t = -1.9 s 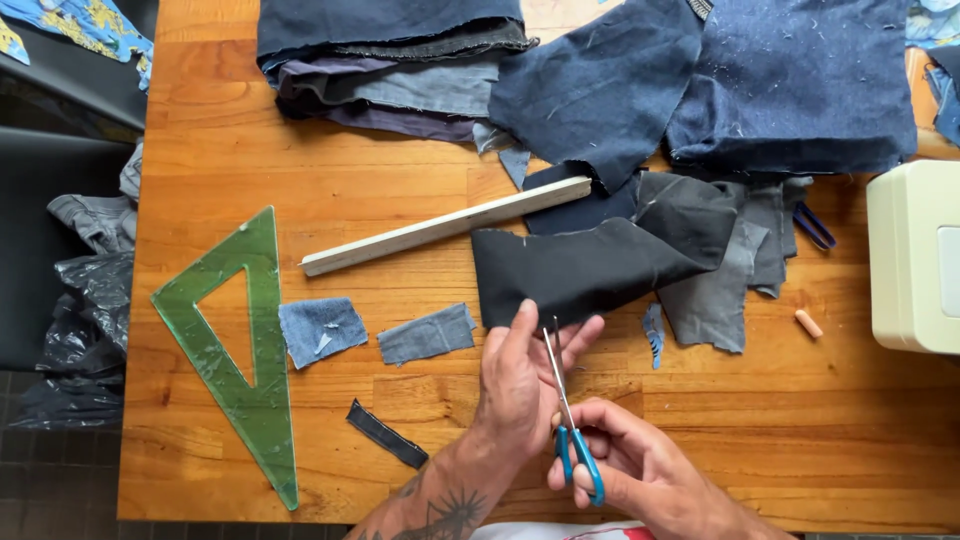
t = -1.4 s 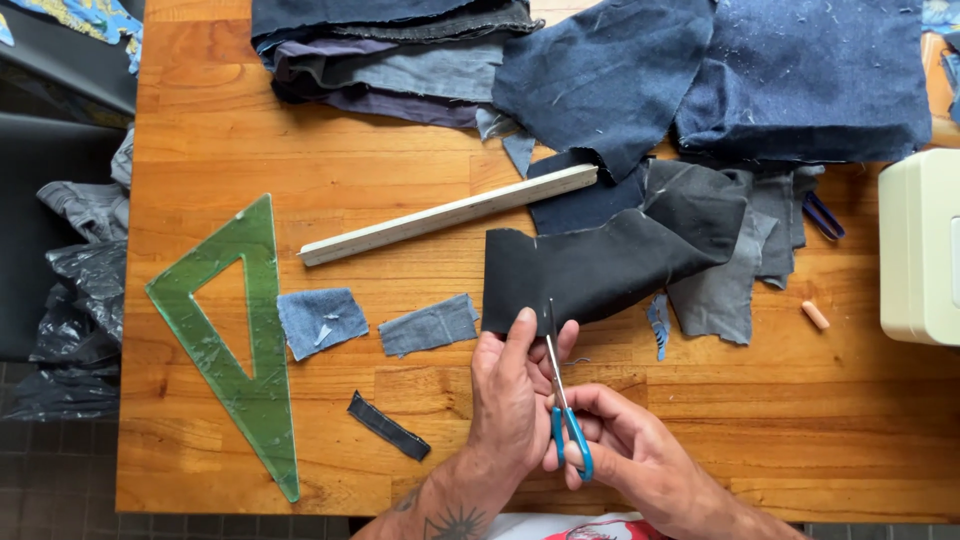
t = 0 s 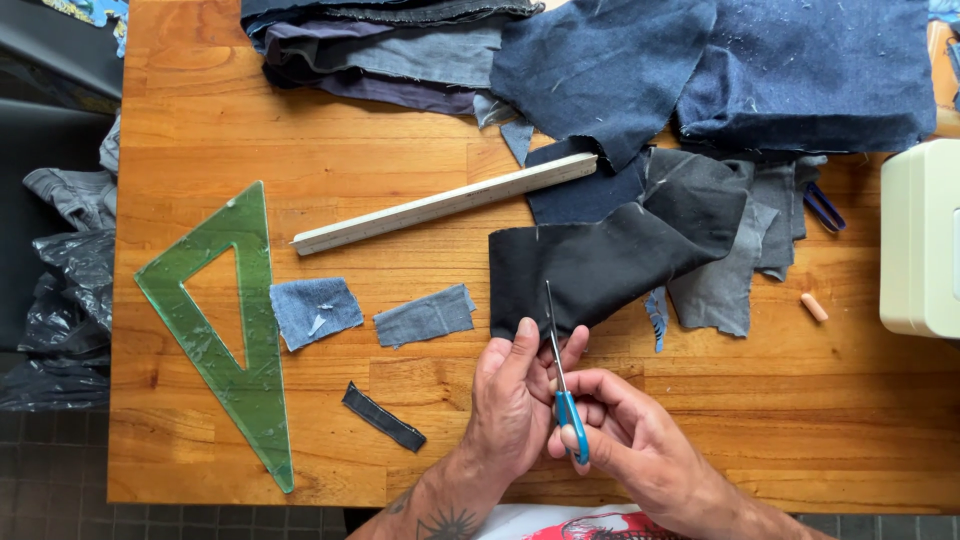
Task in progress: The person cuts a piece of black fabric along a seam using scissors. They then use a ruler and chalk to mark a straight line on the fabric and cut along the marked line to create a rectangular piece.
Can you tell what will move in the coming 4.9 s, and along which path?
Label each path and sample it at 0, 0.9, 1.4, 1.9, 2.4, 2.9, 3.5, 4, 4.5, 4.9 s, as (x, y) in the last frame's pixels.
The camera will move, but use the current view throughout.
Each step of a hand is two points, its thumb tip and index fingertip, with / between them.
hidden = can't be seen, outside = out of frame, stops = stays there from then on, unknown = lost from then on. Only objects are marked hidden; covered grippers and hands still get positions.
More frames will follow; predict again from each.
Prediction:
blue-handled scissors: (562, 387) (570, 368) (572, 358) (574, 347) (576, 333) (579, 322) (584, 307) (585, 303) (588, 297) (590, 291)
long black fabric piece: (618, 252) (626, 251) (628, 252) (630, 252) (628, 249) (629, 249) (632, 246) (632, 247) (637, 245) (645, 240)
left hand: (528, 322)/(535, 357) (540, 327)/(556, 365) (544, 328)/(547, 362) (546, 327)/(567, 349) (552, 329)/(578, 345) (556, 331)/(568, 376) (560, 332)/(573, 367) (560, 333)/(575, 370) (558, 333)/(577, 360) (560, 335)/(582, 353)
right hand: (568, 437)/(550, 394) (579, 424)/(561, 376) (588, 415)/(567, 363) (589, 402)/(572, 349) (584, 391)/(569, 341) (586, 380)/(570, 329) (589, 368)/(575, 319) (593, 365)/(577, 314) (595, 360)/(583, 308) (595, 352)/(585, 304)

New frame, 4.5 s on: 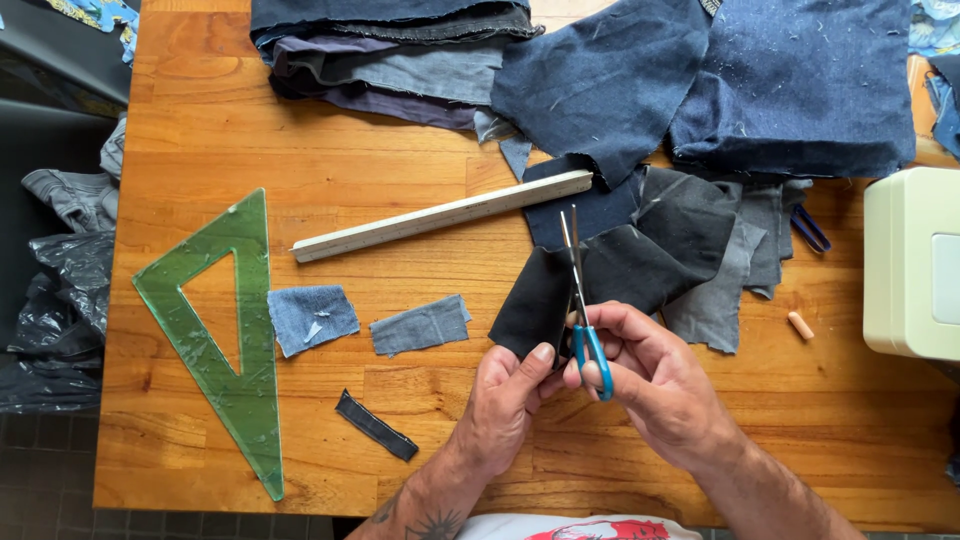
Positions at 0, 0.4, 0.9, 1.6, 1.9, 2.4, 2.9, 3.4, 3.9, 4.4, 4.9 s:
blue-handled scissors: (582, 310) (584, 305) (675, 301) (587, 398) (583, 395) (574, 379) (577, 388) (568, 369) (566, 358) (569, 365) (573, 357)
long black fabric piece: (630, 261) (638, 257) (610, 278) (560, 245) (559, 249) (562, 250) (559, 255) (559, 258) (560, 264) (563, 267) (567, 266)
dark gray cut fabric rectangle: hidden (535, 303) (425, 249) stops
left hand: (553, 345)/(570, 372) (554, 348)/(576, 366) (525, 323)/(512, 279) (530, 275)/(553, 278) (531, 289)/(549, 292) (533, 294)/(550, 309) (534, 303)/(546, 316) (532, 308)/(535, 340) (533, 310)/(536, 346) (536, 316)/(548, 347) (542, 322)/(550, 367)
right hand: (588, 373)/(577, 322) (588, 366)/(579, 318) (672, 367)/(659, 307) (604, 455)/(582, 410) (599, 439)/(579, 411) (588, 426)/(567, 395) (591, 436)/(572, 404) (580, 410)/(560, 383) (585, 396)/(558, 378) (586, 410)/(561, 380) (587, 403)/(564, 371)

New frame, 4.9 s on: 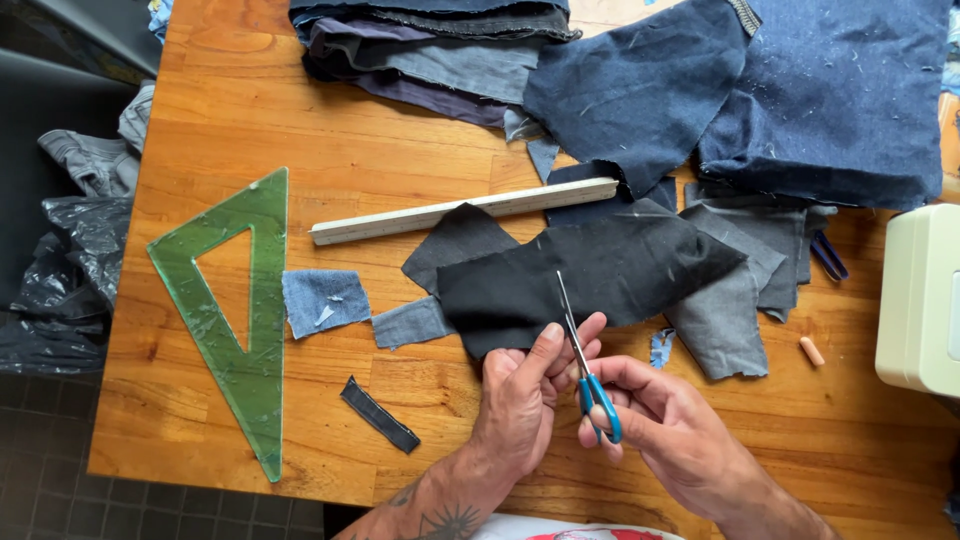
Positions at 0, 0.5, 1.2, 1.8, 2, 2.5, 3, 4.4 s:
blue-handled scissors: (585, 366) (586, 358) (590, 345) (593, 320) (593, 316) (595, 299) (605, 278) (626, 408)
long black fabric piece: (588, 274) (592, 280) (598, 280) (606, 277) (607, 276) (613, 272) (650, 257) (601, 298)
black cut fabric square: hidden hidden hidden hidden hidden hidden (538, 292) (461, 294)
left hand: (558, 328)/(563, 374) (566, 333)/(589, 371) (574, 336)/(590, 377) (578, 343)/(591, 378) (580, 342)/(592, 383) (582, 343)/(609, 369) (581, 343)/(594, 365) (546, 338)/(527, 358)
right hand: (597, 413)/(574, 379) (605, 402)/(580, 370) (604, 395)/(585, 351) (605, 366)/(585, 334) (602, 367)/(585, 330) (605, 345)/(586, 312) (619, 324)/(595, 291) (645, 462)/(620, 421)

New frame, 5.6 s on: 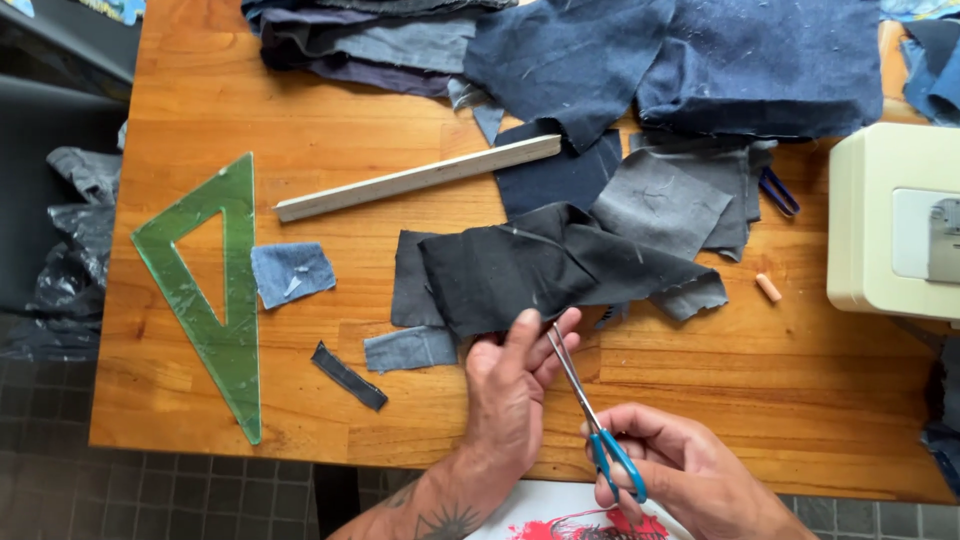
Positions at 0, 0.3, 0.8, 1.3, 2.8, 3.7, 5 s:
blue-handled scissors: (591, 420) (592, 412) (580, 397) (571, 368) (573, 358) (578, 322) (562, 252)
long black fabric piece: (555, 270) (554, 268) (553, 272) (549, 272) (548, 282) (562, 283) (636, 269)
left hand: (530, 313)/(545, 318) (539, 306)/(556, 331) (532, 313)/(541, 330) (534, 315)/(548, 342) (546, 326)/(574, 343) (558, 340)/(581, 346) (560, 338)/(589, 337)
right hand: (615, 464)/(587, 439) (616, 460)/(589, 431) (595, 443)/(577, 409) (588, 423)/(564, 383) (588, 410)/(572, 370) (589, 369)/(573, 337) (569, 293)/(556, 268)

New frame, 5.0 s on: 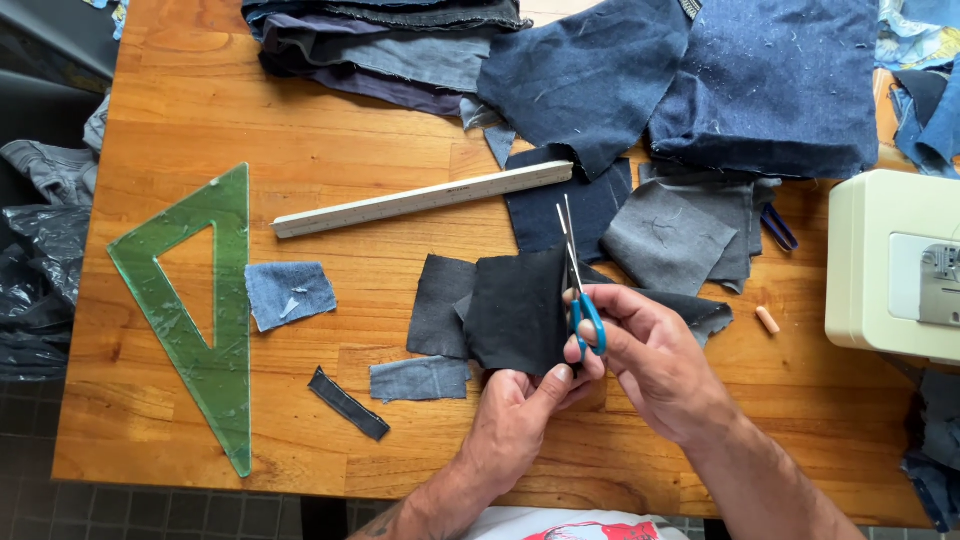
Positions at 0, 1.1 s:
blue-handled scissors: (578, 283) (676, 375)
long black fabric piece: (653, 305) (609, 350)
black cut fabric rectangle: (518, 310) (477, 284)
left hand: (572, 369)/(598, 367) (571, 357)/(541, 331)
right hand: (586, 326)/(569, 298) (665, 431)/(664, 379)

